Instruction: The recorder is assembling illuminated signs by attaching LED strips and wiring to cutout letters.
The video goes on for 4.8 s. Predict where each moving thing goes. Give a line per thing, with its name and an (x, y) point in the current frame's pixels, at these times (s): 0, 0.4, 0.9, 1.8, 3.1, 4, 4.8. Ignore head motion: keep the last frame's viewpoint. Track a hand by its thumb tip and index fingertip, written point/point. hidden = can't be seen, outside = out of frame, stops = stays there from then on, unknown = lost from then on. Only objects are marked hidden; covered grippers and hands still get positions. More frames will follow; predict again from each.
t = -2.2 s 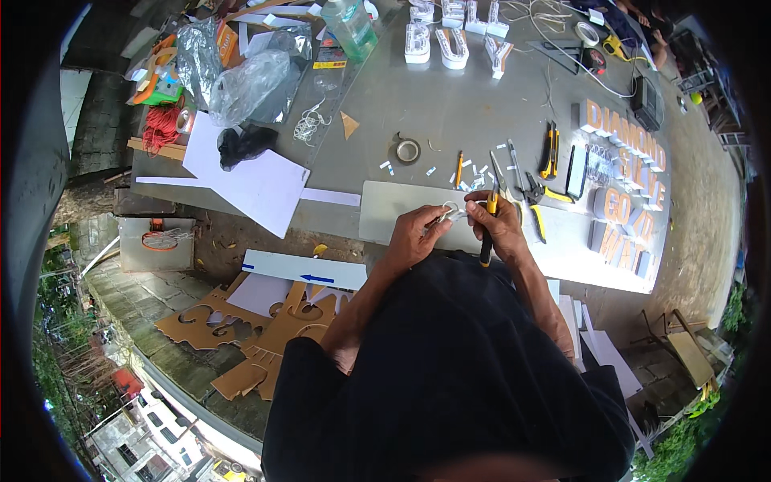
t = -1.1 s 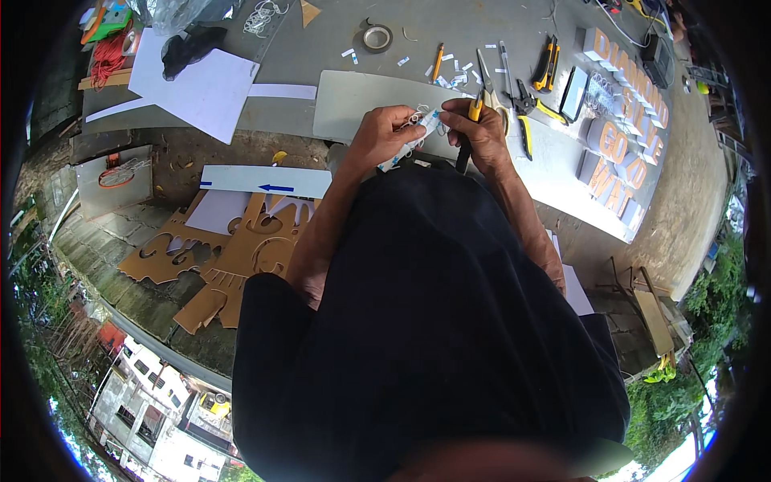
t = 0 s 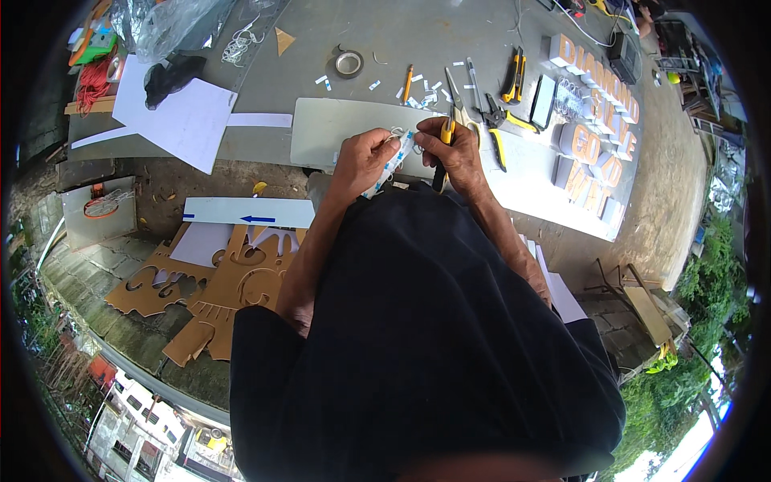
yellow and black utility knife: (445, 145) (445, 142) (460, 127) (477, 130) (447, 123) (420, 125) (435, 143)
string of white and blue LED modules: (395, 157) (380, 127) (403, 94) (424, 118) (407, 130) (391, 142) (394, 139)
left hand: (398, 141)/(395, 147) (375, 112)/(377, 99) (397, 110)/(378, 87) (419, 121)/(423, 114) (411, 133)/(411, 126) (395, 138)/(388, 134) (400, 140)/(386, 142)
right hand: (418, 137)/(420, 131) (417, 131)/(418, 128) (437, 113)/(436, 112) (451, 119)/(457, 110) (425, 130)/(436, 125) (406, 133)/(418, 126) (430, 153)/(435, 141)

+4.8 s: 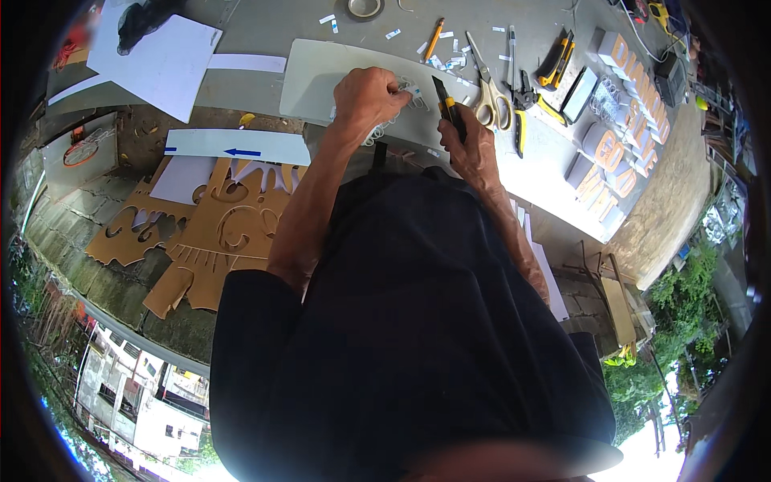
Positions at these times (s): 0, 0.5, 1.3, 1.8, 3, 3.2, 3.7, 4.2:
yellow and black utility knife: (451, 111) (452, 131) (437, 120) (441, 124) (437, 123) (435, 122) (435, 122) (438, 129)
right hand: (443, 122)/(450, 108) (442, 140)/(452, 125) (434, 134)/(444, 112) (439, 139)/(446, 116) (435, 136)/(441, 112) (435, 134)/(440, 110) (436, 135)/(439, 113) (439, 142)/(442, 120)

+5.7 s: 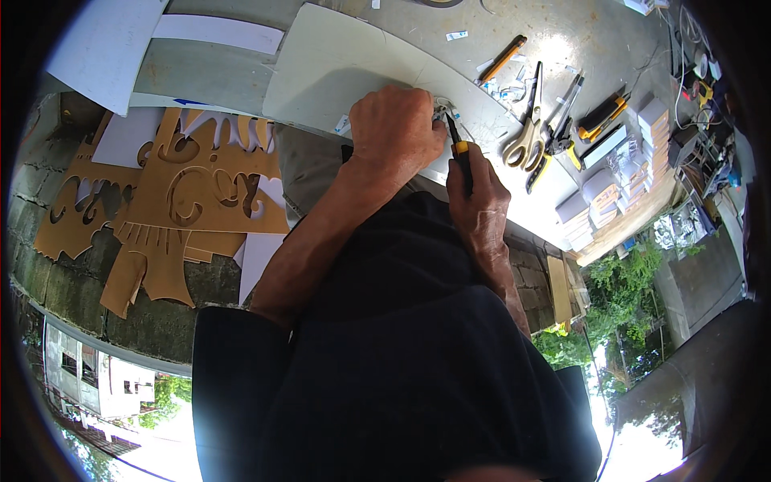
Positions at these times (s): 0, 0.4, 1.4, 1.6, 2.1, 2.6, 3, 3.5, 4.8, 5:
yellow and black utility knife: (460, 149) (460, 148) (457, 148) (457, 148) (458, 153) (459, 158) (515, 169) (501, 153) (502, 128) (501, 121)
string of white and blue LED modules: (440, 111) (439, 111) (439, 110) (439, 109) (441, 109) (441, 110) (443, 127) (445, 142) (424, 112) (426, 104)
left hand: (435, 125)/(420, 116) (437, 126)/(419, 120) (433, 122)/(420, 119) (433, 122)/(420, 119) (434, 120)/(420, 116) (436, 118)/(420, 115) (441, 130)/(423, 121) (452, 155)/(442, 141) (421, 120)/(423, 102) (420, 105)/(424, 88)
right hand: (455, 164)/(467, 143) (455, 163)/(466, 141) (454, 161)/(466, 138) (454, 163)/(466, 140) (455, 168)/(466, 147) (456, 173)/(466, 152) (474, 165)/(487, 155) (468, 156)/(475, 138) (472, 128)/(469, 114) (478, 113)/(483, 104)

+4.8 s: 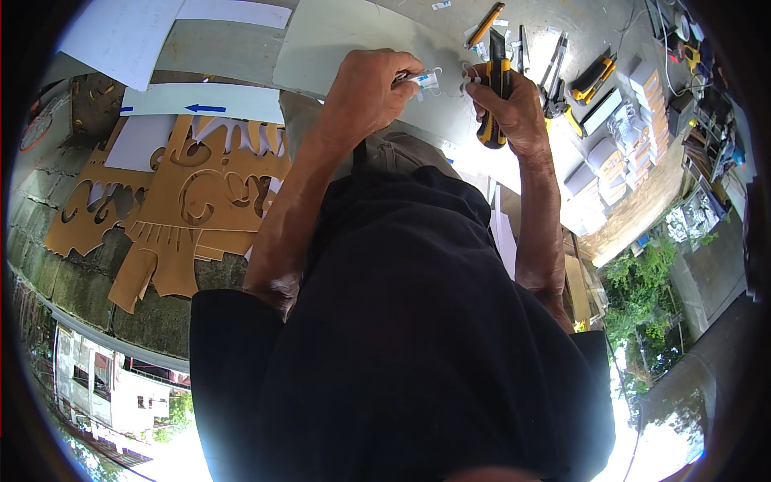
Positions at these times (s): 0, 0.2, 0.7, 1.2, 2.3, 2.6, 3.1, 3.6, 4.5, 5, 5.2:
yellow and black utility knife: (495, 89) (494, 84) (453, 102) (446, 99) (444, 99) (445, 102) (472, 84) (473, 81) (435, 97) stops
string of white and blue LED modules: (420, 80) (422, 72) (422, 68) (421, 66) (422, 65) (422, 65) (423, 80) (422, 81) (406, 71) stops
single LED module with wire: (467, 80) (469, 67) (454, 67) stops
single LED module with wire: hidden hidden hidden hidden hidden hidden hidden (438, 76) (414, 58) stops
left hand: (418, 86)/(419, 71) (416, 73)/(418, 58) (415, 75)/(411, 65) (415, 75)/(414, 62) (414, 72)/(411, 68) (415, 71)/(414, 65) (412, 84)/(414, 66) (417, 87)/(420, 71) (402, 75)/(400, 68) stops
right hand: (467, 89)/(464, 82) (471, 76)/(476, 72) (441, 117)/(456, 110) (436, 116)/(452, 100) (438, 117)/(454, 117) (439, 121)/(455, 122) (443, 95)/(464, 83) (450, 80)/(455, 68) (427, 114)/(443, 111) stops

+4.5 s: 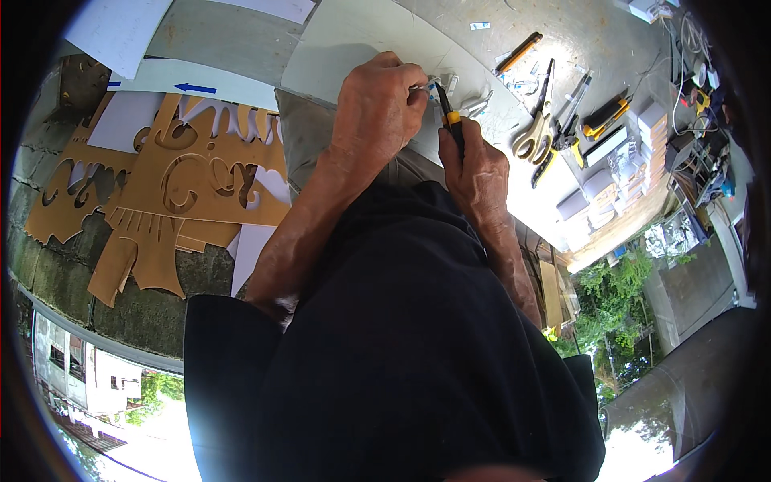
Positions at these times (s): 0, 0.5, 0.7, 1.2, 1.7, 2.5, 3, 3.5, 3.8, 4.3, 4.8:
yellow and black utility knife: (452, 118) (453, 119) (453, 118) (447, 116) (447, 119) (475, 134) (471, 111) (487, 108) (492, 109) (444, 125) (435, 117)
string of white and blue LED modules: (428, 88) (429, 86) (428, 85) (430, 86) (431, 86) (429, 88) (422, 112) (412, 105) (412, 94) (412, 87) (409, 85)
single LED module with wire: hidden hidden hidden hidden hidden hidden hidden (452, 109) (464, 118) (455, 85) (455, 85)
left hand: (423, 92)/(422, 84) (424, 95)/(423, 80) (422, 92)/(424, 80) (422, 92)/(422, 81) (420, 90)/(419, 81) (421, 90)/(422, 76) (415, 111)/(417, 95) (406, 112)/(407, 94) (406, 97)/(405, 79) (406, 90)/(401, 76) (405, 89)/(402, 77)
right hand: (441, 135)/(457, 133) (443, 135)/(458, 130) (443, 135)/(458, 130) (440, 130)/(454, 129) (440, 135)/(455, 138) (456, 145)/(471, 138) (441, 112)/(452, 87) (464, 101)/(467, 83) (471, 100)/(479, 93) (430, 135)/(447, 123) (423, 125)/(439, 113)

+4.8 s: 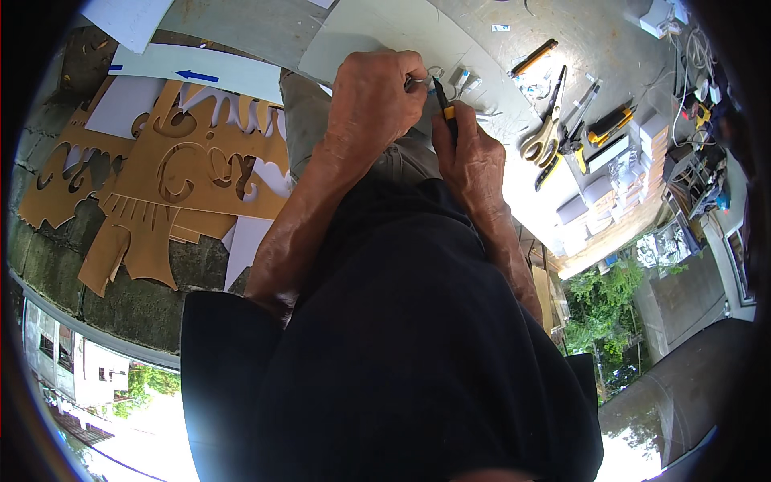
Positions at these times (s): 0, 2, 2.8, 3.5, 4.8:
yellow and black utility knife: (448, 113) (444, 119) (478, 98) (504, 90) (443, 104)
string of white and blue LED modules: (425, 80) (431, 77) (432, 96) (423, 85) (411, 78)
single LED module with wire: hidden hidden (453, 93) (474, 79) (470, 68)
right hand: (436, 121)/(452, 110) (437, 128)/(450, 128) (445, 103)/(460, 78) (479, 87)/(496, 76) (433, 110)/(444, 107)

